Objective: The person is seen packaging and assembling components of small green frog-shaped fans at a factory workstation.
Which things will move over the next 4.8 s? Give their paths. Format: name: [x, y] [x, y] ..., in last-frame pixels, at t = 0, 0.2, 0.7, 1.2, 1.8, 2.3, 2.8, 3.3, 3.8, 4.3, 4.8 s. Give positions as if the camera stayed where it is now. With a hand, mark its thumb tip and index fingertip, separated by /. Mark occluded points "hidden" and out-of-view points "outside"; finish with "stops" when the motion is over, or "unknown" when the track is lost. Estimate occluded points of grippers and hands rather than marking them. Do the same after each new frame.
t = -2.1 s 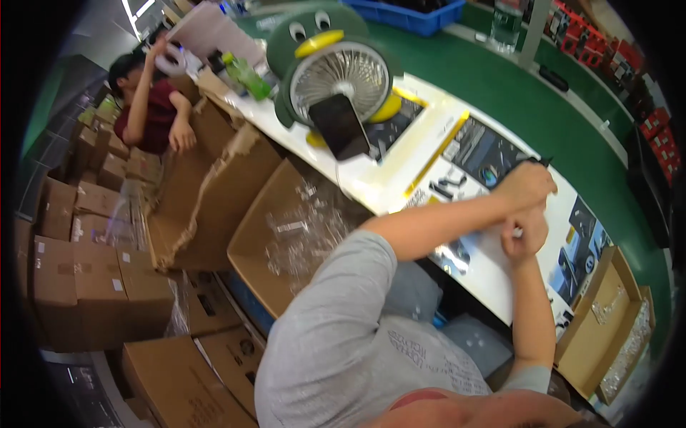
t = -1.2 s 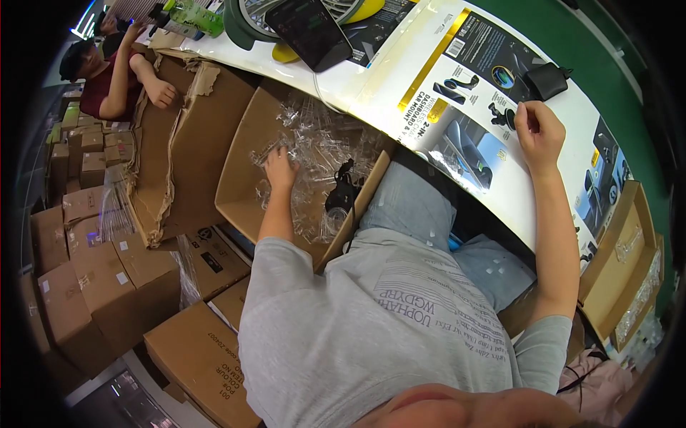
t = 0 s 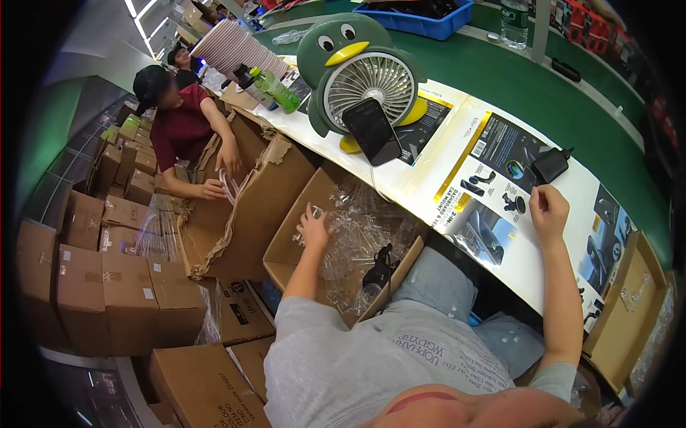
bunch of clear plastic stands: [325, 225] [329, 222] [461, 192] [526, 180] [533, 179] [520, 184] [523, 174] [521, 167] [534, 177] [543, 210] [545, 210]
left hand: [330, 230]/[328, 214] [333, 232]/[329, 210] [466, 204]/[468, 174] [516, 203]/[539, 185] [531, 223]/[524, 144] [517, 199]/[492, 143] [507, 185]/[498, 154] [500, 175]/[488, 154] [501, 183]/[488, 152] [502, 192]/[524, 187] [502, 188]/[517, 162]
right hand: [535, 189]/[537, 193] [537, 184]/[539, 189] [516, 202]/[538, 160] [500, 209]/[533, 155] [515, 210]/[527, 152] [510, 208]/[516, 159] [521, 191]/[528, 159] [522, 186]/[534, 159] [542, 175]/[532, 158] [570, 225]/[527, 184] [560, 229]/[519, 186]

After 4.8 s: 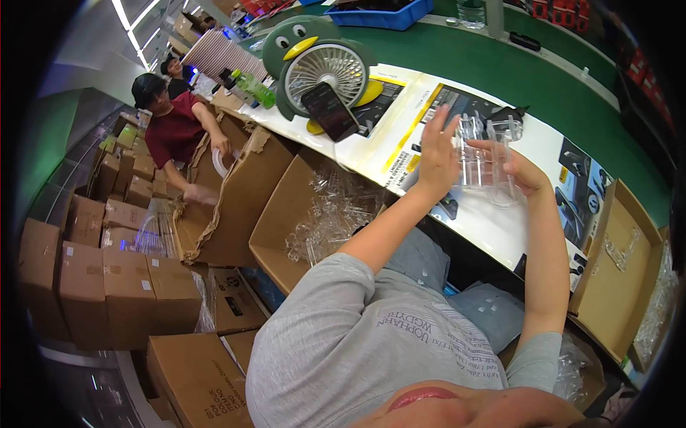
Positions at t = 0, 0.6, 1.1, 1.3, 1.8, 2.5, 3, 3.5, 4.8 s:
bunch of clear plastic stands: [489, 156] [537, 120] [562, 167] [551, 163] [568, 167] [576, 178] [578, 188] stops
left hand: [449, 147]/[454, 117] [445, 140]/[437, 112] [427, 150]/[424, 128] [355, 169]/[353, 157] [352, 251]/[344, 246] [322, 254]/[312, 240] [318, 253]/[295, 238] [318, 256]/[301, 242] [316, 249]/[302, 232]
right hand: [504, 169]/[467, 143] [538, 118]/[530, 95] [556, 194]/[571, 172] [549, 192]/[560, 172] [564, 192]/[574, 169] [574, 187]/[583, 166] [550, 200]/[552, 186] [531, 216]/[531, 206] [534, 217]/[535, 209]

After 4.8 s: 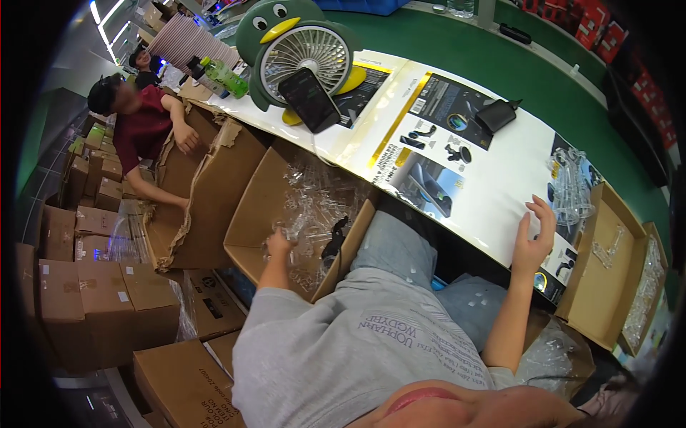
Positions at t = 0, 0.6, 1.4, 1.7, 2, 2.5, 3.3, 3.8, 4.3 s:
bunch of clear plastic stands: [285, 235] [264, 207] [461, 218] [481, 209] [476, 236] [470, 248] [476, 246] [488, 251] [484, 245]
left hand: [294, 245]/[278, 227] [256, 209]/[245, 189] [431, 251]/[433, 195] [454, 211]/[462, 178] [456, 219]/[473, 207] [462, 223]/[477, 231] [435, 217]/[446, 189] [452, 268]/[477, 298] [467, 284]/[486, 239]
right hand: [530, 214]/[530, 206] [526, 215]/[527, 206] [480, 229]/[493, 194] [501, 254]/[521, 197] [479, 275]/[506, 216] [462, 299]/[475, 246] [523, 275]/[536, 222] [514, 276]/[502, 222] [494, 267]/[506, 222]

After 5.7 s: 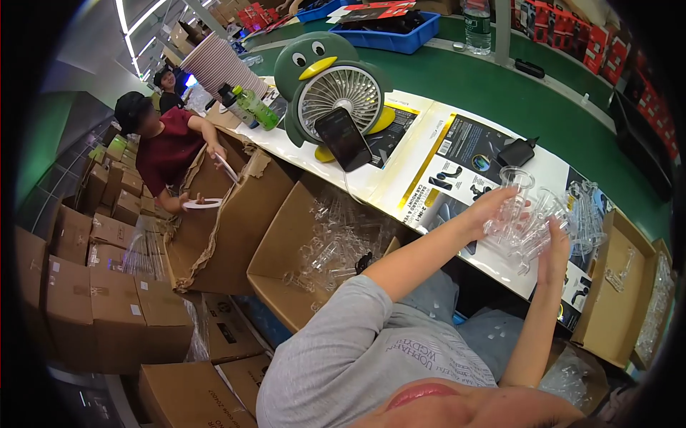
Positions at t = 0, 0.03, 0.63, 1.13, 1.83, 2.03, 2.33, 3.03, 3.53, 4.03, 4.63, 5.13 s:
bunch of clear plastic stands: [525, 217] [526, 217] [529, 213] [518, 211] [531, 212] [535, 212] [536, 214] [539, 193] stops
left hand: [514, 190]/[522, 195] [515, 188]/[523, 194] [510, 189]/[515, 185] [506, 183]/[514, 187] [500, 185]/[501, 174] [506, 221]/[508, 183] [514, 253]/[532, 205] [515, 213]/[521, 177] [514, 188]/[508, 173] [497, 175]/[496, 165] [468, 200]/[461, 207] [470, 210]/[458, 216]
right hand: [554, 219]/[548, 210] [555, 217]/[548, 209] [563, 208]/[561, 201] [550, 215]/[571, 202] [576, 254]/[587, 238] [575, 245]/[589, 227] [561, 248]/[577, 229] [535, 244]/[545, 226] [540, 240]/[551, 229] [546, 273]/[552, 268] [473, 297]/[472, 298] [467, 301]/[468, 298]

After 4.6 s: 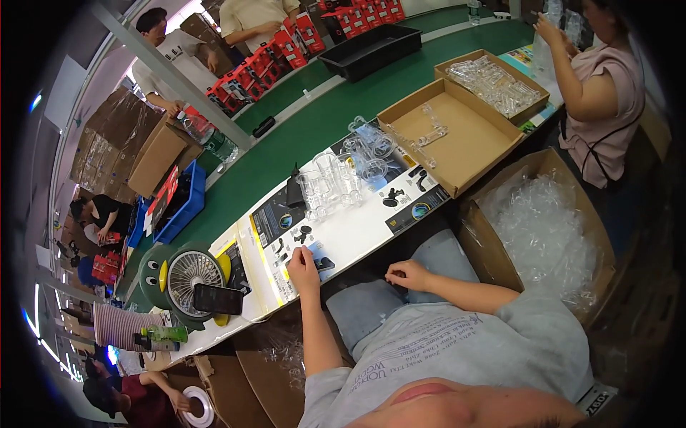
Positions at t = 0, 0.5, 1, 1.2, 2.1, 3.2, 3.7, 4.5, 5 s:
left hand: [304, 246]/[309, 254] [313, 249]/[314, 259] stops
right hand: [389, 277]/[391, 277] [395, 282]/[395, 280] [393, 289]/[392, 287] [394, 290]/[393, 287] [390, 292]/[391, 290] [395, 289]/[395, 286] [397, 281]/[397, 278] stops

